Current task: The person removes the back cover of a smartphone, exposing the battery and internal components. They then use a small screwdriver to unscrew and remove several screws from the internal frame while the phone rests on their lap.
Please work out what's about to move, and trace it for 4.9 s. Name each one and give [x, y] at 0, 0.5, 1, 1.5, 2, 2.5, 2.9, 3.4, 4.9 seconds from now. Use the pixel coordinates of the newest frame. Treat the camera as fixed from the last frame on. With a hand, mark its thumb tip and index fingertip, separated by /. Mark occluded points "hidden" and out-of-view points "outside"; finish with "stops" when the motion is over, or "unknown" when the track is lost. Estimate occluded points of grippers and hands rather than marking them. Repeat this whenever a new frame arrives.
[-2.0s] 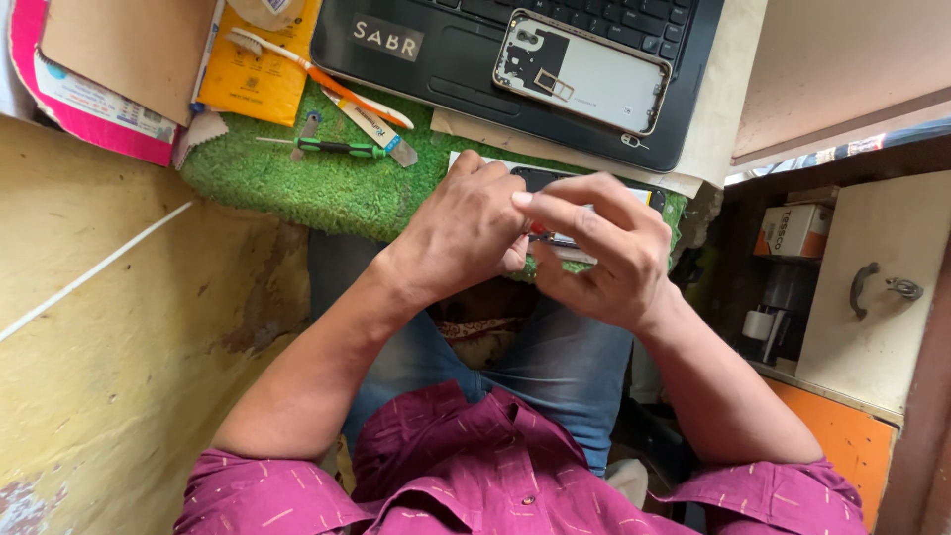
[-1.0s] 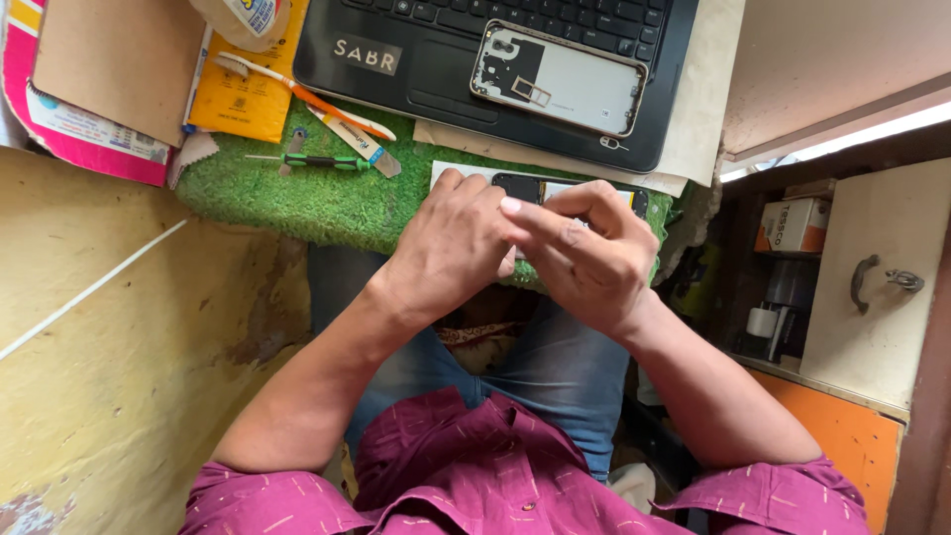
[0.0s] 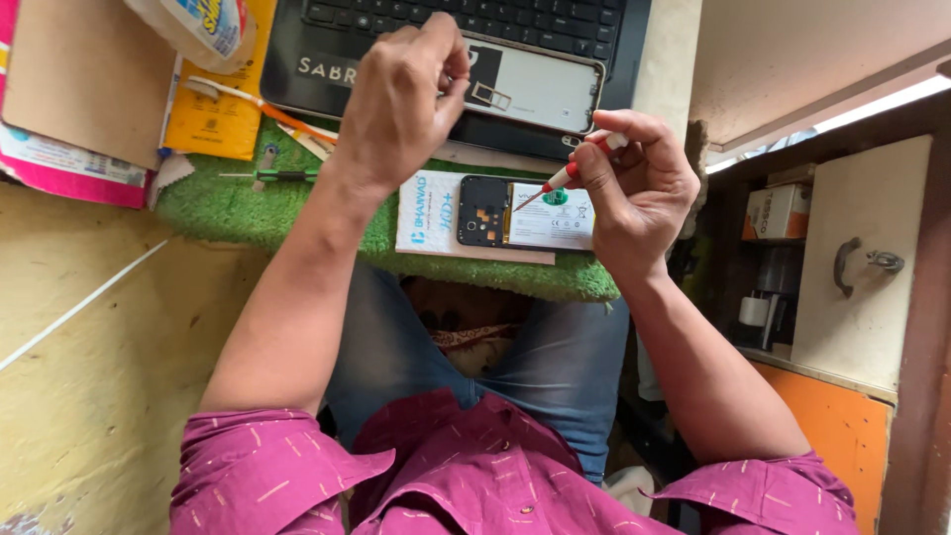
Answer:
red and white precision screwdriver: [572, 169] [527, 188] [490, 200] [450, 229] [436, 216] [455, 225] [455, 224] [456, 220] [468, 231]
left hand: [462, 65]/[456, 64] [469, 203]/[460, 166] [466, 253]/[465, 166] [466, 245]/[464, 169] [454, 242]/[465, 192] [460, 247]/[469, 196] [464, 242]/[473, 191] [464, 233]/[478, 192] [470, 235]/[474, 183]
right hand: [582, 149]/[599, 121] [528, 182]/[535, 145] [483, 198]/[483, 163] [460, 235]/[427, 207] [461, 227]/[428, 198] [462, 230]/[431, 205] [454, 231]/[427, 203] [460, 232]/[430, 198] [476, 230]/[449, 214]

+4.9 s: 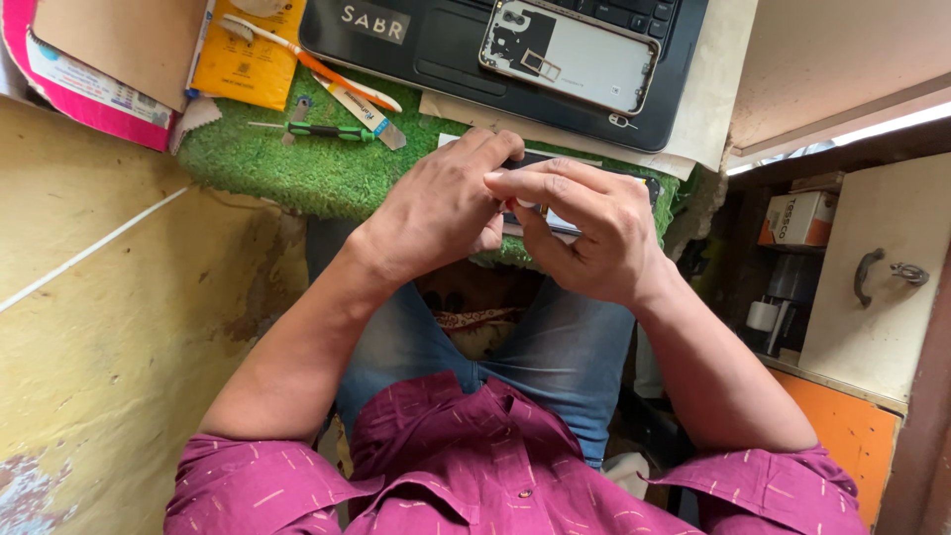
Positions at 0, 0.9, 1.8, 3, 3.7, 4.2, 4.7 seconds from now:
red and white precision screwdriver: [511, 201] [595, 130] [592, 127] [503, 140] [504, 146] [506, 152] hidden
left hand: [500, 211]/[512, 156] [488, 210]/[480, 189] [511, 95]/[488, 85] [510, 228]/[493, 153] [502, 225]/[497, 155] [491, 188]/[493, 156] [499, 180]/[500, 152]
right hand: [518, 202]/[496, 180] [616, 112]/[640, 73] [602, 114]/[616, 78] [497, 144]/[487, 101] [494, 162]/[481, 109] [483, 166]/[484, 110] [487, 153]/[488, 103]

